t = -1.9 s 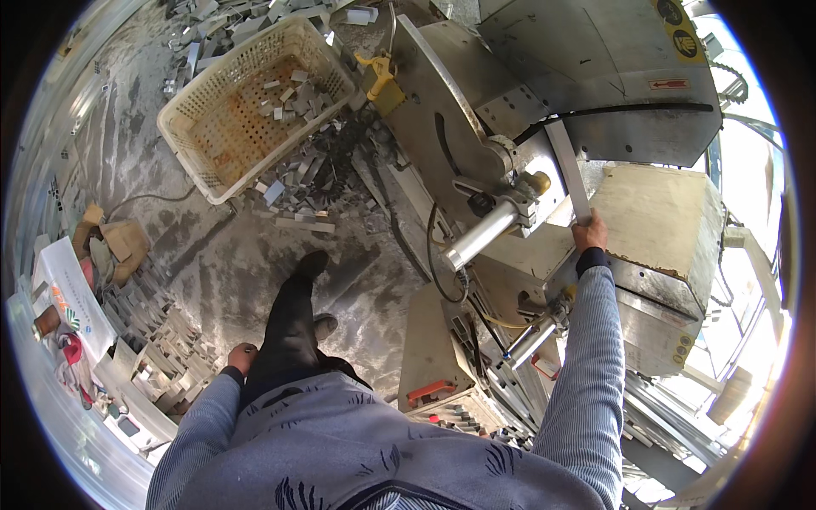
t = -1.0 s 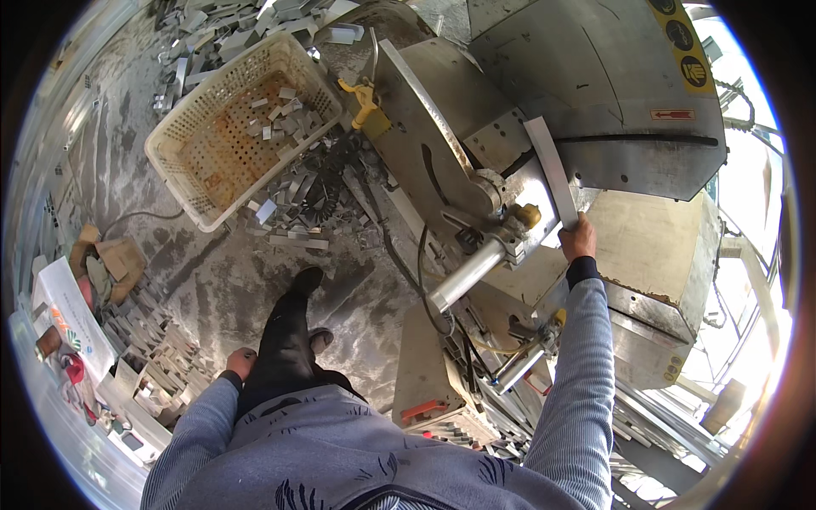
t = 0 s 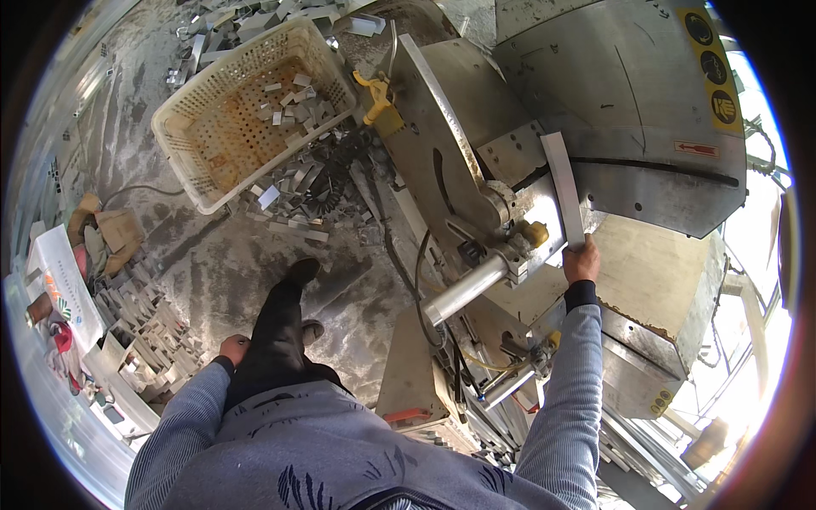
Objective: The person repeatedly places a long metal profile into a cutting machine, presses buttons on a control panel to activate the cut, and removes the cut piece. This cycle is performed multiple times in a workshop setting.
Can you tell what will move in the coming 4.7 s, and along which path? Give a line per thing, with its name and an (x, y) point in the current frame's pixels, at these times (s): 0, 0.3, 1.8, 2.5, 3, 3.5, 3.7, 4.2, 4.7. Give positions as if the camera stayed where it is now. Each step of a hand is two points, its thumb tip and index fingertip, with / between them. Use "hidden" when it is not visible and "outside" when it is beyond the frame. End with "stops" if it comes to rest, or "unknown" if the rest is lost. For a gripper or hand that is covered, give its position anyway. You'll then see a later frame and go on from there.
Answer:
long metal profile: (566, 190) (561, 186) hidden (578, 298) stops
left hand: (248, 342)/(248, 342) (248, 342)/(248, 342) (254, 349)/(253, 339) (244, 336)/(247, 331) (242, 334)/(246, 322) (251, 345)/(253, 335) (251, 347)/(252, 337) (237, 336)/(245, 333) (236, 335)/(243, 329)
right hand: (572, 247)/(578, 242) (572, 247)/(578, 240) (401, 440)/(419, 440) (414, 440)/(417, 442) (410, 443)/(430, 448) (412, 439)/(431, 440) stops

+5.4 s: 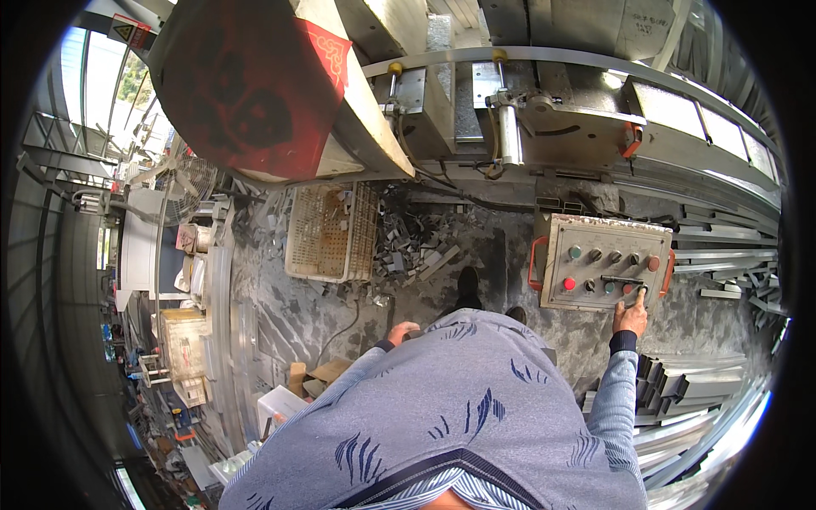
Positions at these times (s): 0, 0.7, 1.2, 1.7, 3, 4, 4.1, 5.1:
long metal profile: (567, 55) (567, 55) (567, 55) (567, 55) (567, 55) (478, 45) (478, 44) (472, 53)
left hand: (416, 336)/(418, 329) (416, 337)/(418, 329) (419, 336)/(420, 329) (418, 335)/(419, 330) (421, 341)/(422, 338) (432, 350)/(435, 353) (433, 351)/(436, 353) (421, 336)/(425, 338)
right hand: (623, 305)/(645, 288) (622, 304)/(645, 289) (622, 303)/(646, 288) (623, 303)/(645, 288) (595, 280)/(592, 290) (481, 62)/(468, 41) (481, 59)/(468, 38) (469, 59)/(469, 51)

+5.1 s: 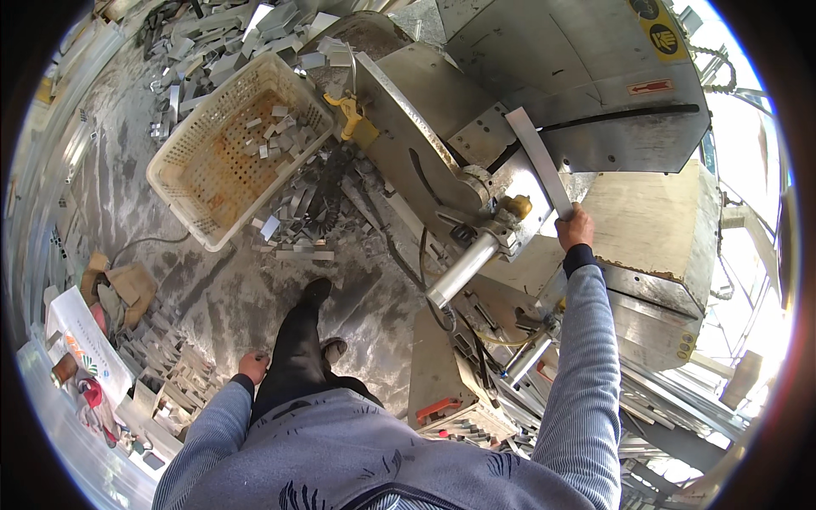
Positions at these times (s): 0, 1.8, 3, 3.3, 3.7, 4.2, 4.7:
long metal profile: (543, 164) (571, 225) stops
left hand: (267, 358)/(267, 356) (284, 366)/(282, 354) (277, 353)/(273, 342) (280, 363)/(278, 354) (267, 366)/(272, 361) (265, 353)/(266, 349) (265, 354)/(267, 349)
right hand: (562, 220)/(569, 213) (439, 431)/(452, 429) (450, 435)/(470, 433) stops

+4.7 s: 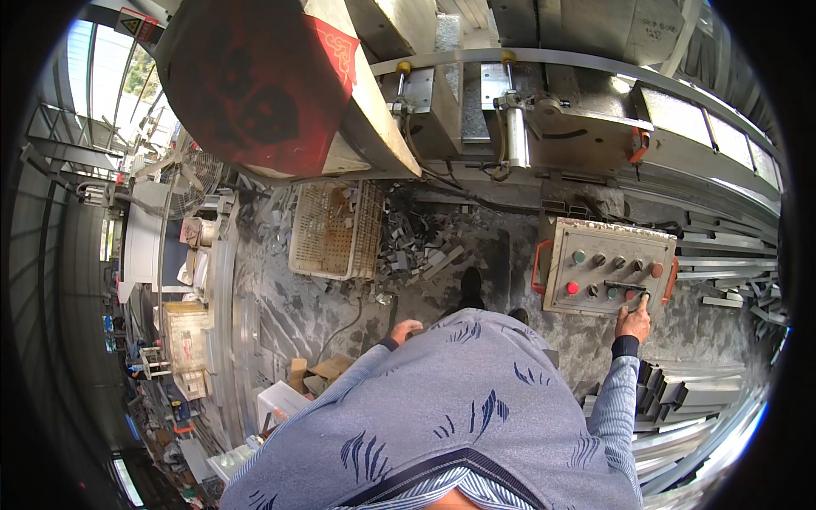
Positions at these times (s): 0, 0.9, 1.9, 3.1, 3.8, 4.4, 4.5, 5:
long metal profile: (570, 57) (570, 57) (570, 57) (570, 57) (570, 57) (522, 40) (506, 37) (509, 42)
left hand: (417, 330)/(420, 327) (421, 325)/(419, 324) (419, 327)/(416, 326) (423, 336)/(423, 335) (430, 337)/(431, 336) (434, 352)/(437, 354) (436, 353)/(440, 356) (431, 348)/(433, 350)
right hand: (626, 309)/(648, 294) (626, 308)/(648, 294) (626, 308)/(649, 294) (600, 282)/(596, 290) (604, 278)/(605, 287) (498, 72)/(489, 55) (493, 64)/(481, 42) (497, 58)/(492, 50)

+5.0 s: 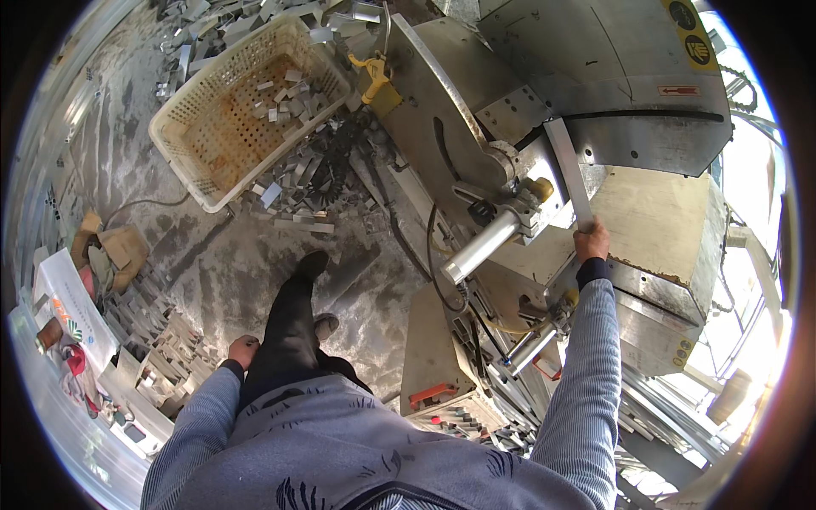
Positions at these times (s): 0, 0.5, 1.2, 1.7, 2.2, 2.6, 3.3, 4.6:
long metal profile: (573, 173) (566, 158) (568, 159) (591, 273) stops
left hand: (257, 344)/(256, 341) (259, 335)/(258, 333) (262, 333)/(261, 330) (269, 325)/(266, 321) (265, 333)/(263, 324) (269, 342)/(268, 332) (256, 319)/(255, 309) (265, 326)/(265, 322)
right hand: (580, 230)/(586, 219) (578, 212)/(584, 202) (576, 216)/(590, 194) (557, 348)/(573, 337) (450, 432)/(458, 429) (431, 415)/(443, 417) (441, 426)/(449, 426) (439, 419)/(458, 420)

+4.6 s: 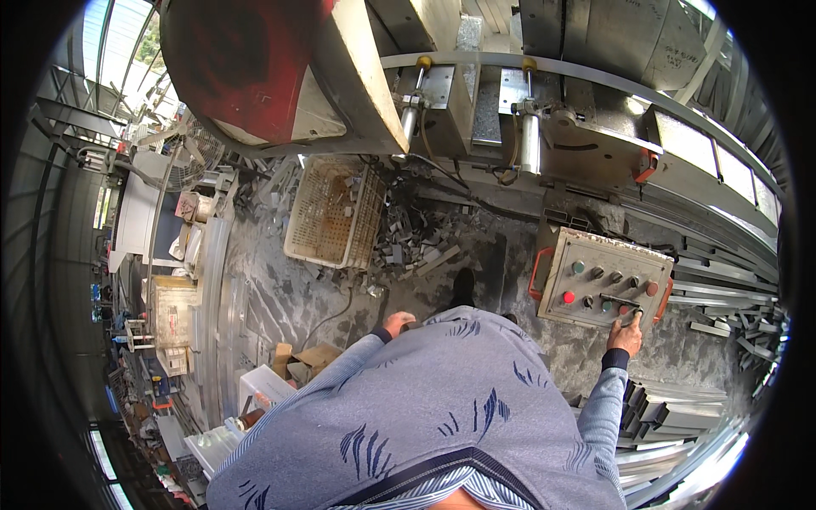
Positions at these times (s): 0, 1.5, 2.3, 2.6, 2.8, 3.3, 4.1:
left hand: (411, 320)/(414, 319) (409, 324)/(409, 321) (411, 322)/(410, 320) (405, 327)/(406, 322) (404, 326)/(410, 322) (542, 284)/(545, 275) (425, 313)/(423, 314)
right hand: (619, 323)/(641, 312) (618, 324)/(641, 312) (618, 324)/(640, 312) (617, 323)/(640, 311) (614, 322)/(640, 313) (608, 323)/(636, 313) (600, 317)/(601, 321)

